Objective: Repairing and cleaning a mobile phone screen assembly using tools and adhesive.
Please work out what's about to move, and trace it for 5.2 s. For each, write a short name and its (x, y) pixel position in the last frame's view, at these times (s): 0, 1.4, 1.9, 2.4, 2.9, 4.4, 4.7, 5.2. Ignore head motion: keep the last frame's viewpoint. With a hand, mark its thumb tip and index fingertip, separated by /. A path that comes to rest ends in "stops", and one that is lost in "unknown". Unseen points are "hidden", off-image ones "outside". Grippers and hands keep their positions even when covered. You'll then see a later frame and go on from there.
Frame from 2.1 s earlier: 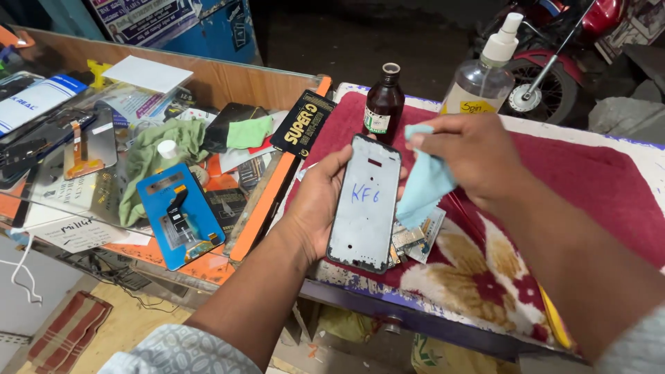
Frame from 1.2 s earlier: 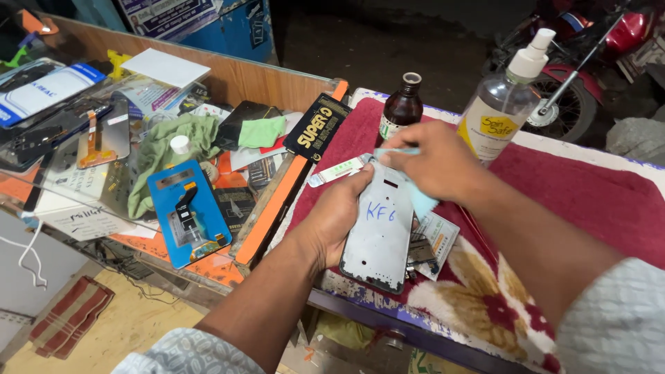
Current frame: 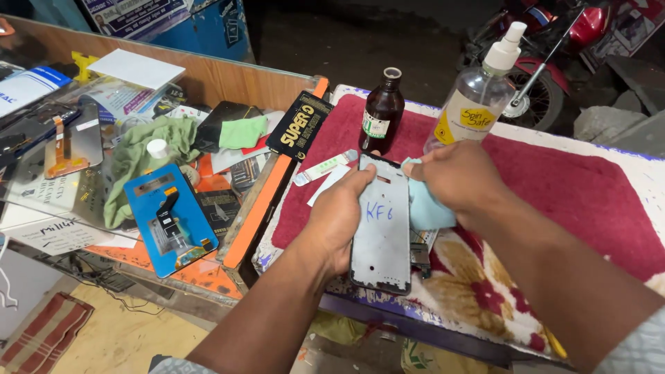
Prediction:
phone frame marked KF6: (381, 223) (391, 196) (377, 187) (366, 185) (358, 185) (352, 179) stops
light blue cleaning cloth: (428, 206) (440, 217) (436, 250) (426, 259) (416, 262) (404, 273) (419, 253) (404, 273)
left hand: (372, 171)/(389, 170) (372, 148)/(399, 147) (354, 141)/(379, 137) (342, 148)/(371, 135) (330, 151)/(355, 139) (333, 150)/(354, 133) stops
right hand: (407, 167)/(415, 169) (415, 186)/(418, 193) (414, 217)/(416, 227) (421, 229)/(418, 229) (413, 238)/(410, 230) (403, 240)/(400, 230) (418, 225)/(415, 214) (408, 237)/(404, 225)

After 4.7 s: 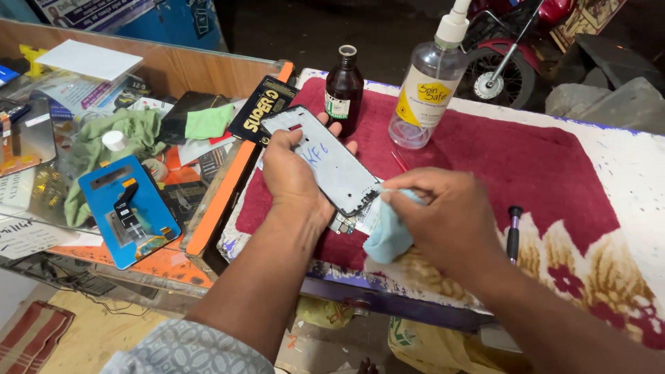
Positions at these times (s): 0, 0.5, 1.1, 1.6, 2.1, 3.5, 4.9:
phone frame marked KF6: (322, 161) (323, 163) (327, 159) (348, 188) (334, 176) (330, 178) (331, 185)
light blue cleaning cloth: (390, 231) (375, 251) (374, 234) (421, 200) (367, 80) (538, 131) (386, 168)
brown glass bottle: (344, 91) (344, 91) (344, 91) (344, 91) (344, 91) (502, 124) (493, 123)
left hand: (299, 132)/(320, 115) (303, 133)/(321, 114) (291, 130)/(303, 117) (306, 113)/(339, 134) (329, 159)/(343, 148) (321, 163)/(344, 141) (343, 157)/(353, 123)
right hand: (387, 203)/(384, 193) (377, 215)/(372, 204) (382, 196)/(378, 191) (418, 165)/(408, 162) (357, 46)/(363, 41) (544, 77)/(554, 78) (373, 135)/(373, 132)

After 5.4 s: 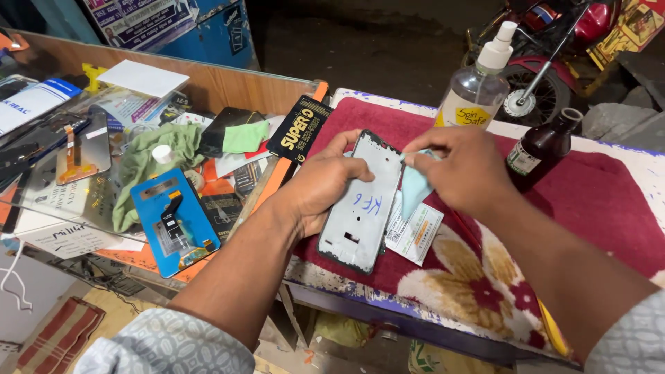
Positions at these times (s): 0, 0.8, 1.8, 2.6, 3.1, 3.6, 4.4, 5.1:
phone frame marked KF6: (363, 202) (357, 199) (356, 199) (355, 190) (354, 189) (349, 179) (338, 176) (334, 172)
light blue cleaning cloth: (415, 185) (416, 191) (411, 210) (399, 227) (398, 217) (397, 248) (365, 274) (361, 258)
left hand: (371, 173)/(377, 139) (365, 153)/(380, 129) (360, 152)/(372, 129) (353, 143)/(364, 120) (354, 146)/(367, 124) (337, 135)/(343, 115) (317, 133)/(314, 104) (315, 127)/(313, 100)
right hand: (412, 160)/(409, 153) (409, 167)/(402, 161) (400, 188)/(390, 182) (393, 210)/(386, 202) (394, 200)/(384, 193) (382, 245)/(383, 236) (367, 234)/(362, 224) (370, 230)/(363, 221)

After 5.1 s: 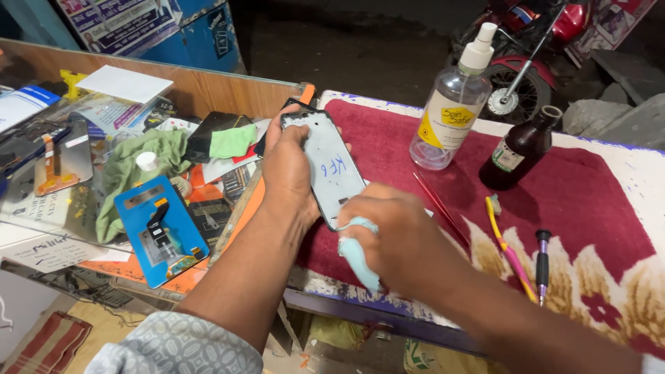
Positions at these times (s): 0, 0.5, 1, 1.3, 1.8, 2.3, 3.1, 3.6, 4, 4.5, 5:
phone frame marked KF6: (327, 171) (332, 171) (326, 166) (328, 169) (337, 175) (335, 165) (340, 164) stops
light blue cleaning cloth: (357, 256) (357, 254) (346, 253) (381, 236) (383, 222) (392, 236) (392, 240) (387, 241) (375, 244) (392, 235) (395, 235)
left hand: (307, 128)/(304, 101) (305, 129)/(303, 103) (298, 129)/(294, 102) (298, 128)/(297, 105) (315, 130)/(318, 106) (283, 106)/(318, 90) (291, 102)/(324, 91) (292, 100)/(320, 85) (289, 100)/(317, 86) (289, 103)/(314, 85) (282, 104)/(309, 88)
right hand: (365, 227)/(358, 219) (350, 231)/(347, 223) (347, 228)/(347, 222) (384, 212)/(378, 207) (391, 203)/(377, 202) (399, 203)/(389, 203) (391, 208)/(385, 211) (386, 206)/(383, 210) (385, 201)/(391, 203) (390, 203)/(385, 204) (394, 202)/(395, 206)

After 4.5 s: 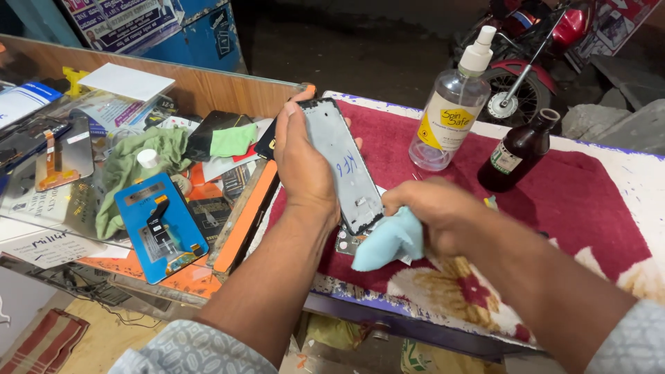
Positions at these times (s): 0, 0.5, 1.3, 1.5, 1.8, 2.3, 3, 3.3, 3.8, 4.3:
phone frame marked KF6: (342, 166) (340, 163) (330, 162) (337, 163) (347, 168) (357, 173) (351, 180) (355, 182) (358, 186) (342, 163)
light blue cleaning cloth: (390, 239) (393, 239) (377, 230) (380, 214) (375, 180) (381, 170) (383, 147) (383, 154) (382, 160) (388, 200)
left hand: (288, 106)/(313, 89) (281, 107)/(308, 91) (276, 104)/(303, 92) (285, 105)/(312, 95) (303, 107)/(329, 94) (309, 112)/(334, 101) (313, 110)/(349, 110) (323, 111)/(351, 111) (322, 112)/(351, 112) (296, 97)/(321, 87)
right hand: (388, 206)/(383, 207) (391, 206)/(393, 209) (370, 192)/(375, 191) (360, 167)/(368, 168) (356, 139)/(362, 141) (359, 113)/(360, 114) (363, 121)/(358, 113) (362, 123)/(361, 116) (366, 127)/(375, 133) (370, 175)/(377, 181)

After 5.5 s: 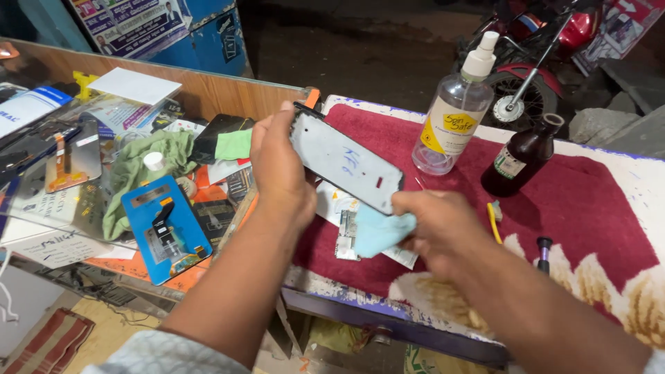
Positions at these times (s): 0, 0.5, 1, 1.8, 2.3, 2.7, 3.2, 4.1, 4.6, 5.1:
phone frame marked KF6: (345, 161) (348, 182) (340, 210) (358, 198) (352, 183) (349, 189) (346, 186) (329, 186) (360, 169) (394, 152)
light blue cleaning cloth: (381, 230) (405, 222) (406, 221) (402, 236) (404, 249) (396, 260) (440, 236) (495, 218) stops
small phone circuit board: (348, 235) (348, 235) (348, 235) (348, 235) (348, 235) (348, 235) (355, 234) (365, 232) (396, 202) (442, 146)
left hand: (278, 107)/(287, 110) (326, 147)/(344, 162) (376, 171)/(380, 181) (359, 150)/(369, 157) (331, 135)/(346, 141) (319, 144)/(330, 154) (312, 145)/(324, 151) (305, 156)/(311, 152) (319, 157)/(324, 153) (360, 166)/(358, 176)
right hand: (390, 208)/(390, 207) (409, 193)/(417, 195) (400, 191)/(407, 192) (387, 206)/(393, 208) (392, 233)/(396, 236) (393, 231)/(397, 237) (430, 211)/(424, 212) (367, 249)/(365, 181) (387, 218)/(401, 156) (454, 127)/(439, 135)

